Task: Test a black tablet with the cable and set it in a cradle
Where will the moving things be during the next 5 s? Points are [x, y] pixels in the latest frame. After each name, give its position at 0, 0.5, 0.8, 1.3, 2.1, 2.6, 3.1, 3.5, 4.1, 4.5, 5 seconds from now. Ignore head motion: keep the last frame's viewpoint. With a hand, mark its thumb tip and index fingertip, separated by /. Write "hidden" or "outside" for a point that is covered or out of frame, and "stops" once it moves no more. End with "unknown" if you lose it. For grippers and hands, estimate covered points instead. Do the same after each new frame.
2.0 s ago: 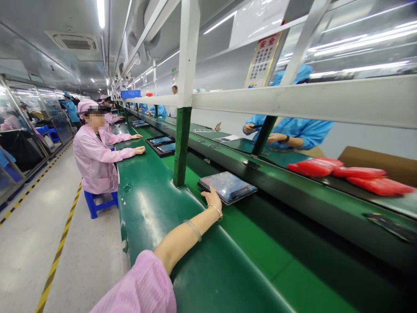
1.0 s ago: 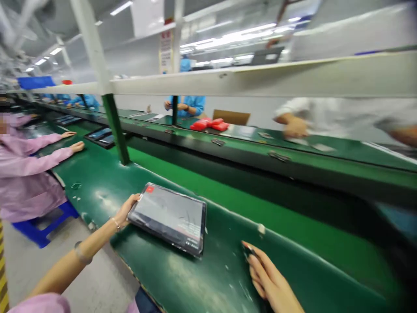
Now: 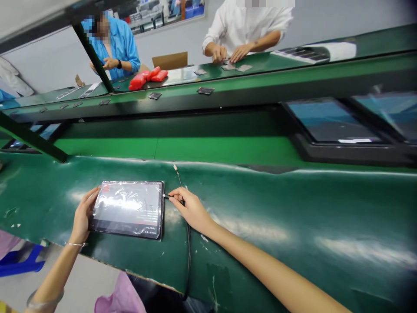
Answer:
black tablet with protective film: [128, 209] [135, 216] stops
black test cable: [189, 235] [194, 236] [192, 236] [189, 240] [188, 244] [188, 244] [188, 244] [188, 244] [188, 240] [187, 242] [188, 246]
right hand: [172, 198]/[170, 199] [172, 197]/[170, 198] [178, 192]/[173, 190] [172, 206]/[167, 193] [167, 219]/[161, 198] [165, 226]/[160, 200] [170, 217]/[165, 193] [175, 211]/[166, 195] [179, 208]/[168, 198] [179, 214]/[164, 210] [176, 219]/[161, 218]

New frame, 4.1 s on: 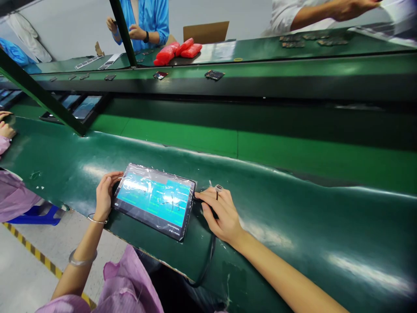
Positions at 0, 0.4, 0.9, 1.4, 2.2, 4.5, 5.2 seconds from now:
black tablet with protective film: [154, 200] [155, 200] [154, 201] [154, 201] [151, 221] [127, 213] [137, 210]
black test cable: [213, 240] [212, 242] [212, 245] [213, 244] [215, 243] [260, 256] [195, 240]
left hand: [111, 177]/[119, 174] [112, 177]/[119, 174] [111, 177]/[119, 174] [117, 181]/[119, 178] [91, 229]/[103, 212] [93, 189]/[101, 191] unknown
right hand: [204, 204]/[195, 193] [204, 211]/[189, 205] [199, 215]/[184, 212] [199, 205]/[196, 200] [216, 210]/[209, 207] [241, 242]/[245, 253] [187, 204]/[180, 201]

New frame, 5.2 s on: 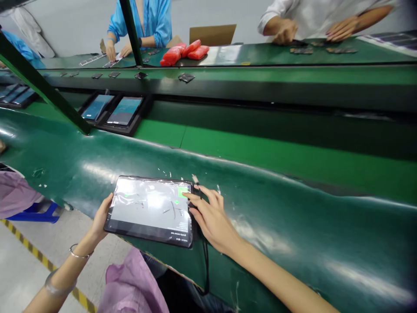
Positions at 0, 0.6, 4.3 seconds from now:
right hand: [196, 210]/[189, 207] [196, 209]/[190, 208] [198, 219]/[192, 218]

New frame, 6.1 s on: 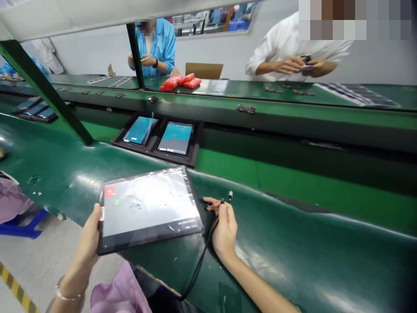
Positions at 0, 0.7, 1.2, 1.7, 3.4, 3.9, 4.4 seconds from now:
black tablet with protective film: [150, 210] [151, 213] [152, 215] [152, 213] [155, 216] [157, 216] [153, 217]
black test cable: [207, 243] [210, 238] [202, 248] [201, 246] [201, 252] stops
right hand: [221, 205]/[213, 208] [219, 206]/[211, 209] [208, 220]/[199, 214] [206, 222]/[198, 213] [202, 213]/[195, 199] [205, 213]/[197, 200] [204, 221]/[195, 211]

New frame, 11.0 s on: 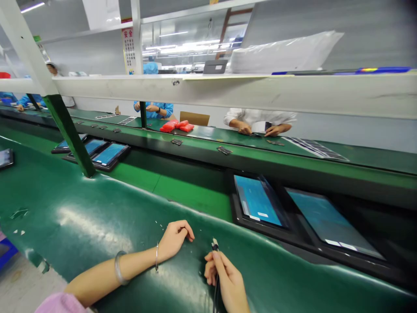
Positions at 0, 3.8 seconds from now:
black test cable: [217, 278] [213, 269]
left hand: [187, 231]/[192, 237] [118, 167]/[114, 163]

